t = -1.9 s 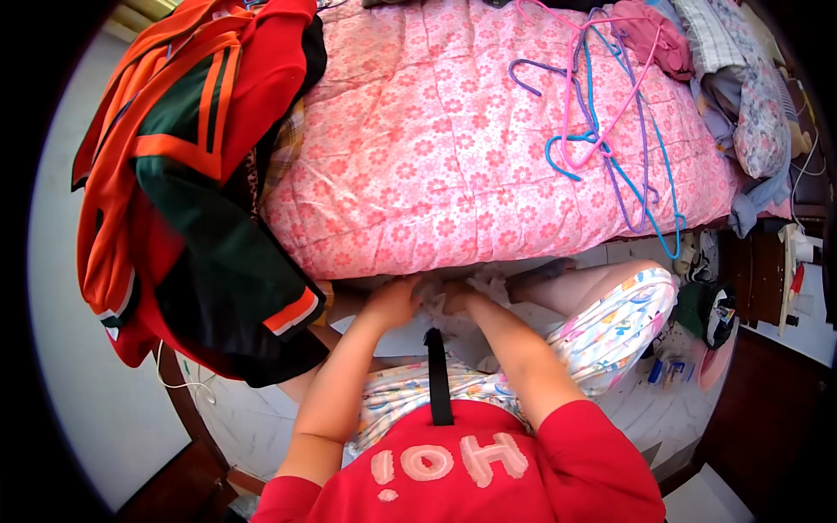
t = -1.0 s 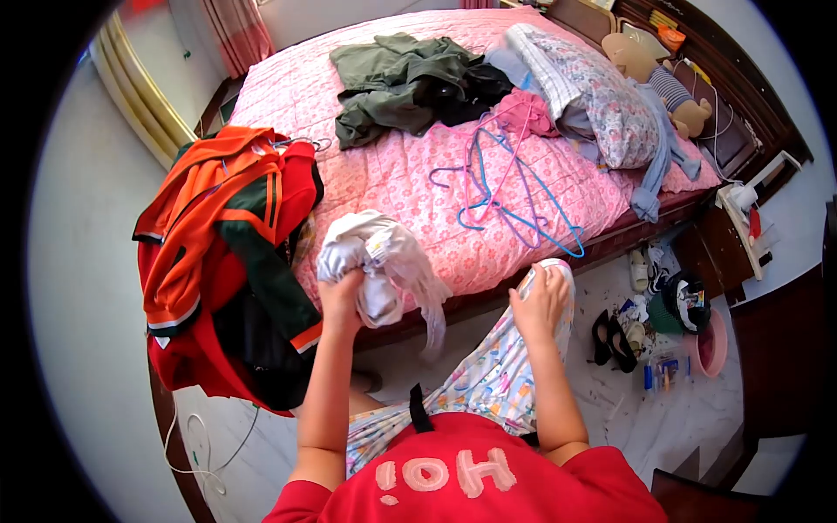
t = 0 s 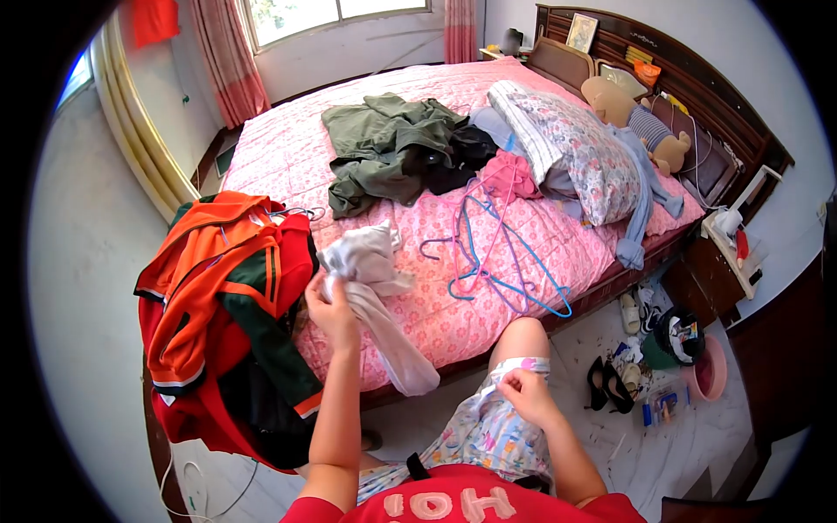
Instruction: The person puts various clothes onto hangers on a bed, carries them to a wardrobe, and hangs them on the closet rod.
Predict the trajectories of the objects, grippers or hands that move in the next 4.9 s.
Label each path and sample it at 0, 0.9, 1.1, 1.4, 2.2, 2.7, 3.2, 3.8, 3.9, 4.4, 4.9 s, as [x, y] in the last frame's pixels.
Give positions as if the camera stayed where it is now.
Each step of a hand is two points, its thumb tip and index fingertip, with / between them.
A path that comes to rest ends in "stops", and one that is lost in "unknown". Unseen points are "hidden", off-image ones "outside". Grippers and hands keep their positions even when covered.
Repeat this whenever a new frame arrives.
white garment: [368, 272] [302, 226] [311, 251] stops
olive green jacket: [390, 148] [363, 140] [361, 131] [406, 244] [370, 254] [370, 264] [363, 269] [379, 266] [377, 266] [375, 282] [372, 282]
pink hanger: [489, 235] [489, 235] [489, 235] [489, 235] [489, 235] [489, 235] [436, 299] [392, 315] [393, 300] [405, 287] [378, 291]
left hand: [335, 279]/[322, 274] [365, 263]/[339, 249] [352, 262]/[336, 255] [299, 294]/[308, 292] [263, 294]/[277, 291] [337, 322]/[291, 303] [297, 275]/[292, 274] [341, 239]/[338, 231] [345, 235]/[343, 226] [359, 253]/[362, 240] [346, 256]/[341, 253]
right hand: [496, 391]/[500, 391] [391, 157]/[395, 155] [401, 125]/[407, 124] [450, 347]/[453, 349] [534, 294]/[534, 294] [469, 263]/[487, 249] [549, 395]/[510, 351] [463, 388]/[438, 344] [450, 383]/[424, 337] [477, 346]/[440, 328] [427, 369]/[420, 355]

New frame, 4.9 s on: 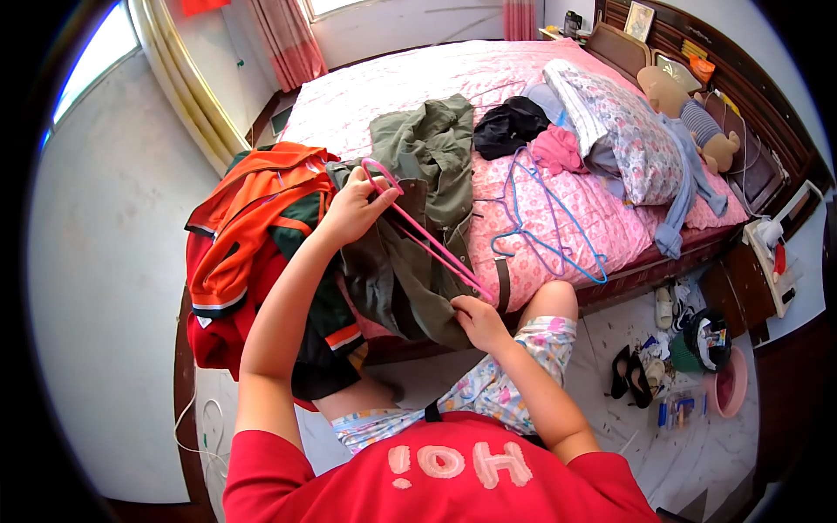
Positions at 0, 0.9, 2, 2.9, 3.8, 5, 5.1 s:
olive green jacket: [416, 222] [392, 195] [391, 228] [491, 204] [546, 205] [157, 183] [184, 191]
pink hanger: [421, 235] [396, 204] [386, 284] [561, 198] [645, 260] [420, 15] [372, 35]
left hand: [394, 194]/[390, 192] [383, 181]/[375, 181] [409, 335]/[391, 326] [500, 217]/[476, 175] [452, 160]/[458, 175] [105, 237]/[103, 239] [137, 239]/[140, 256]
right hand: [457, 314]/[452, 299] [409, 247]/[407, 236] [354, 203]/[340, 200] [556, 283]/[559, 267] [604, 320]/[617, 304] [364, 148]/[367, 115] [342, 136]/[341, 117]

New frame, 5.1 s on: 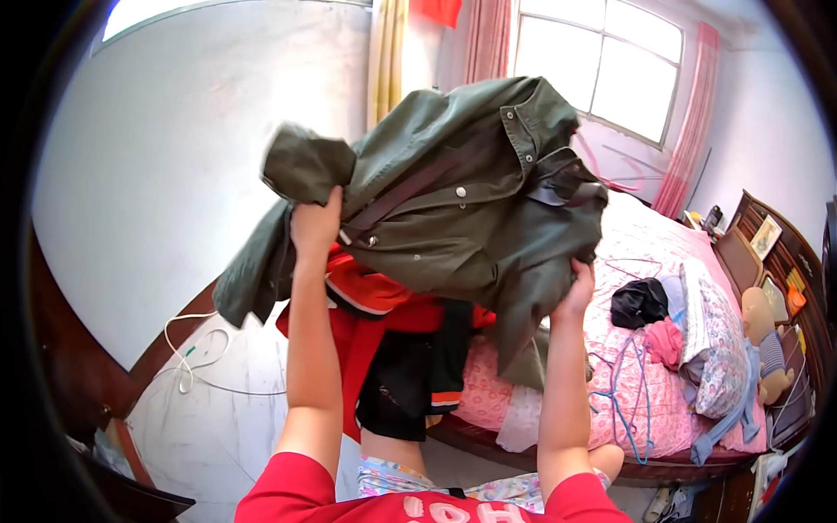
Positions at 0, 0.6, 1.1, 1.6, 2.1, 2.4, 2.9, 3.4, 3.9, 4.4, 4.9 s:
olive green jacket: [438, 203] [439, 259] [436, 260] [430, 274] stops
pink hanger: [595, 170] hidden hidden hidden [513, 256] stops
purple hanger: [625, 379] [625, 379] [625, 379] [625, 379] [633, 363] [636, 318] [623, 281] [629, 325] [601, 425] [631, 440] [640, 395]
thin purple hanger: hidden [634, 266] [634, 266] [634, 266] [634, 266] [634, 266] [634, 266] [624, 267] [588, 330] [577, 312] [578, 350]
left hand: [337, 187]/[319, 198] [462, 376]/[458, 354] [529, 423]/[533, 389] [513, 404]/[515, 384] [580, 400]/[585, 386] [580, 361]/[582, 352] [579, 361]/[582, 355] [578, 348]/[579, 342] [570, 350]/[565, 341] [568, 335]/[568, 326] [574, 413]/[577, 390]
right hand: [573, 263]/[576, 244] [511, 394]/[531, 373] [469, 338]/[469, 330] [595, 405]/[616, 395] [620, 421]/[633, 411] [622, 374]/[627, 360] [605, 304]/[600, 307] [588, 380]/[599, 361] [580, 514]/[582, 484] [598, 519]/[600, 493] [630, 436]/[650, 431]

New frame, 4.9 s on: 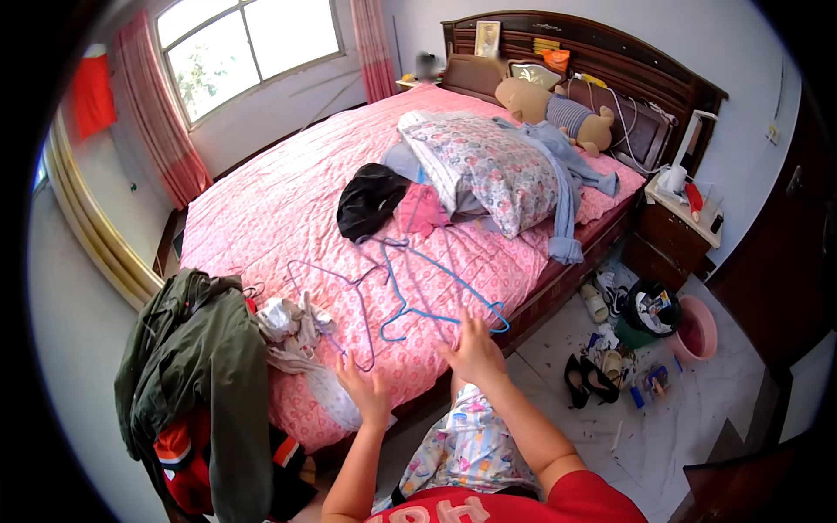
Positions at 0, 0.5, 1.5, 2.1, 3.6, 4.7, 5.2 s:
purple hanger: [425, 288] [384, 291] stops
thin purple hanger: [343, 303] [330, 292] stops
black shorts: [371, 200] [371, 200] [364, 203] [388, 326] [322, 385] [335, 389] [342, 382]
left hand: [371, 372]/[348, 354] [432, 329]/[419, 311] [376, 299]/[376, 297] [350, 352]/[347, 348] [337, 417]/[330, 408] [293, 394]/[316, 380] [298, 388]/[323, 386]
right hand: [447, 337]/[468, 310] [510, 277]/[515, 273] [370, 221]/[380, 213] [443, 363]/[447, 344] [346, 423]/[329, 410] [343, 409]/[339, 403] [360, 420]/[347, 397]

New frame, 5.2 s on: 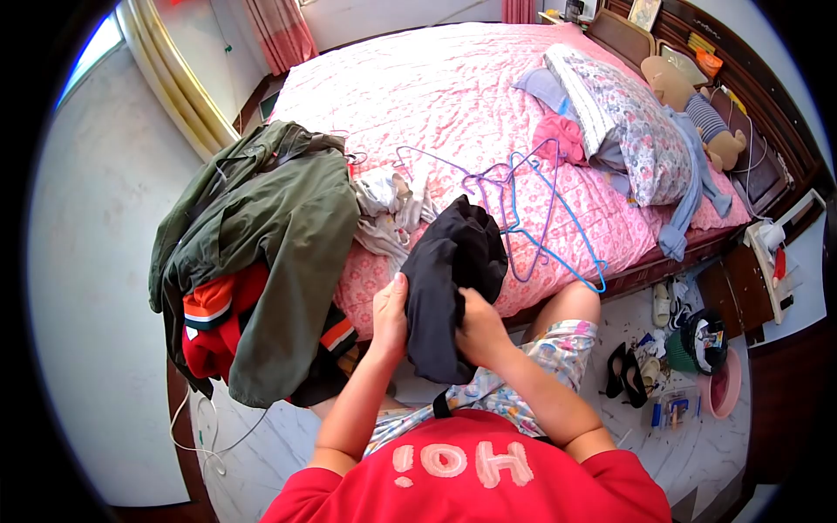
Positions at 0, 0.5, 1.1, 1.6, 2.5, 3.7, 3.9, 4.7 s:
black shorts: [452, 281] [405, 269] [440, 283] [414, 291] [426, 280] [425, 285] [435, 277] [426, 281]
left hand: [396, 272]/[424, 278] [327, 261]/[319, 276] [410, 272]/[399, 256] [347, 268]/[356, 263] [384, 257]/[373, 243] [411, 268]/[423, 261] [417, 266]/[419, 253] [360, 303]/[329, 287]
right hand: [446, 328]/[443, 299] [546, 301]/[543, 285] [532, 286]/[529, 276] [461, 262]/[453, 259] [490, 247]/[482, 243] [431, 288]/[436, 268] [522, 246]/[529, 241] [514, 260]/[539, 234]

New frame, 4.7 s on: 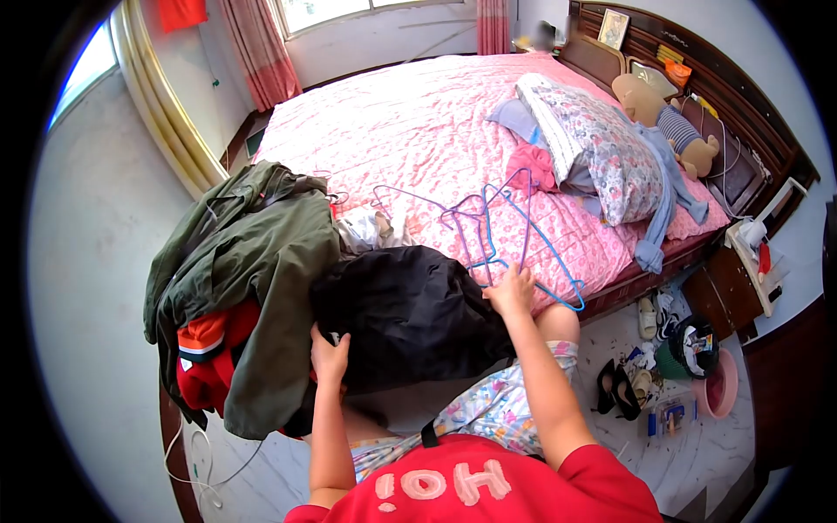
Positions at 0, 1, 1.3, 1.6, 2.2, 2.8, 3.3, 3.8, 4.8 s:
purple hanger: [500, 225] [578, 228] [539, 280] [553, 294] [533, 276] [500, 245] [475, 259] [441, 256] [439, 272]
black shorts: [408, 314] [403, 257] [434, 276] [431, 260] [451, 262] [434, 276] [439, 276] [429, 282] [437, 318]
left hand: [346, 336]/[317, 322] [423, 265]/[414, 255] [444, 270]/[441, 267] [421, 210]/[420, 204] [497, 290]/[494, 268] [456, 339]/[455, 308] [428, 305]/[422, 281] [411, 339]/[409, 315] [364, 306]/[356, 295]
right hand: [491, 289]/[514, 262] [561, 285]/[548, 259] [554, 365]/[524, 337] [607, 385]/[557, 364] [532, 318]/[500, 298] [477, 278]/[470, 284] [442, 322]/[437, 325] [484, 286]/[483, 273] [520, 252]/[519, 262]

